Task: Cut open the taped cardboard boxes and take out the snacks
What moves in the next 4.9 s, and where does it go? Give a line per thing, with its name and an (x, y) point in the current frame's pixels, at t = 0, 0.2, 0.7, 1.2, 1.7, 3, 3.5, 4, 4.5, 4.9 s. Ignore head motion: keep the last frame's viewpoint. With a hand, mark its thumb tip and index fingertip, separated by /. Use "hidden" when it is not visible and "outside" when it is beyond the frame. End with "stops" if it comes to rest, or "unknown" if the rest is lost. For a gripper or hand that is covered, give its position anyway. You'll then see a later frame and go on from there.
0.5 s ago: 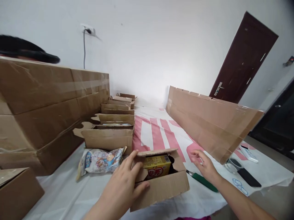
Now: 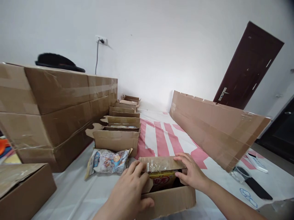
small open cardboard box: (166, 185) (165, 186) (165, 188) (167, 184) (167, 187) (128, 177) (128, 177) (128, 177) (128, 177) (132, 178)
yellow snack box: (163, 178) (163, 178) (163, 178) (166, 179) (164, 182) (185, 177) (171, 150) (174, 158) (182, 195) (176, 202)
left hand: (150, 203)/(150, 184) (147, 203)/(150, 180) (150, 179)/(151, 158) (152, 177)/(151, 154) (145, 212)/(149, 156) (171, 209)/(163, 180) (164, 156)/(154, 149) (167, 176)/(156, 164) outside/(139, 217) (101, 204)/(108, 200)
right hand: (177, 173)/(174, 160) (175, 171)/(175, 162) (179, 154)/(181, 153) (176, 177)/(175, 175) (171, 194)/(166, 175) (196, 195)/(193, 176) (176, 159)/(175, 150) (177, 165)/(176, 154) (187, 201)/(176, 190) (180, 205)/(171, 190)

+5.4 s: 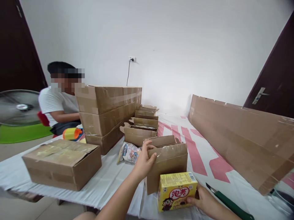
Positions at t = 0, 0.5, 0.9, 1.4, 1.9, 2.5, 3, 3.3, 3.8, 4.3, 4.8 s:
small open cardboard box: (166, 160) (166, 162) (163, 164) stops
left hand: (155, 154)/(153, 143) (156, 161)/(161, 155) (156, 162)/(161, 157) (156, 162)/(161, 158) (156, 162)/(160, 157) (157, 162)/(161, 158) (157, 162)/(161, 158) (156, 161)/(160, 155) (154, 162)/(159, 152) stops
right hand: (190, 200)/(183, 182) (188, 159)/(185, 154) (172, 154)/(167, 156) (172, 154)/(168, 155) (174, 155)/(170, 156) (173, 156)/(170, 158) (172, 155)/(170, 158) (173, 156)/(169, 158) (159, 167)/(158, 169) (156, 167)/(158, 168) (160, 168)/(161, 168)

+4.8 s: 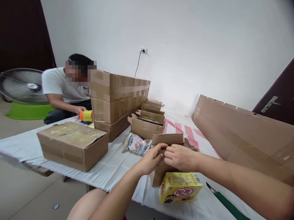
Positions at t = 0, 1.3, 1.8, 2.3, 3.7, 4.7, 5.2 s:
small open cardboard box: (169, 159) (173, 156) (172, 155) (172, 155) (172, 155) (174, 158) (177, 160)
strip of clear tape: hidden (180, 155) (180, 156) (184, 155) (208, 133) hidden hidden
left hand: (162, 156)/(168, 148) (166, 164)/(170, 147) (165, 163)/(170, 147) (166, 163)/(171, 152) (164, 161)/(169, 156) (159, 145)/(156, 136) (157, 149)/(162, 151)
right hand: (167, 162)/(168, 163) (175, 161)/(175, 163) (177, 158)/(178, 162) (183, 156)/(183, 159) (216, 140)/(210, 135) (218, 176)/(214, 181) (216, 159)/(211, 161)

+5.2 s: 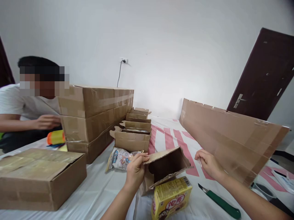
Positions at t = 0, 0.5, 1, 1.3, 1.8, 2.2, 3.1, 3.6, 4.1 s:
left hand: (143, 161)/(149, 162) (150, 163)/(154, 168) (152, 164)/(154, 169) (151, 164)/(154, 169) (150, 164)/(154, 169) (149, 166)/(155, 168) (156, 169)/(160, 173) (152, 168)/(155, 174) (148, 166)/(153, 164)
right hand: (201, 158)/(198, 162) (193, 157)/(188, 163) (183, 166)/(177, 172) (184, 166)/(183, 175) (185, 169)/(188, 178) (177, 172)/(188, 176) (169, 167)/(168, 169) (181, 150)/(187, 157) (202, 163)/(195, 162)

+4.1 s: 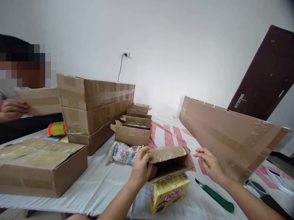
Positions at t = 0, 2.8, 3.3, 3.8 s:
small open cardboard box: (169, 163) (125, 139) stops
yellow snack box: (170, 193) (174, 143) (123, 159) (122, 150)
left hand: (148, 160)/(153, 158) (168, 151)/(162, 141) (123, 165)/(109, 157) (127, 158)/(120, 154)
right hand: (201, 159)/(194, 158) (180, 152)/(179, 151) (139, 175)/(139, 162) (129, 157)/(134, 146)

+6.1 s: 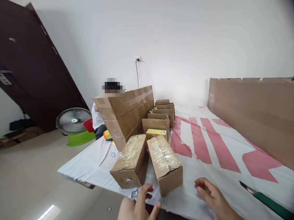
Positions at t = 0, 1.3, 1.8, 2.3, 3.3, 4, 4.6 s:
green utility knife: (269, 202) (269, 202) (269, 202) (269, 202) (188, 166) (212, 162) (267, 184)
taped cardboard box: (164, 163) (202, 173) (205, 177) (198, 179) (199, 183) stops
left hand: (157, 204)/(153, 190) (188, 189)/(190, 176) (208, 207)/(211, 191) (181, 190)/(189, 186) (173, 186)/(179, 180) stops

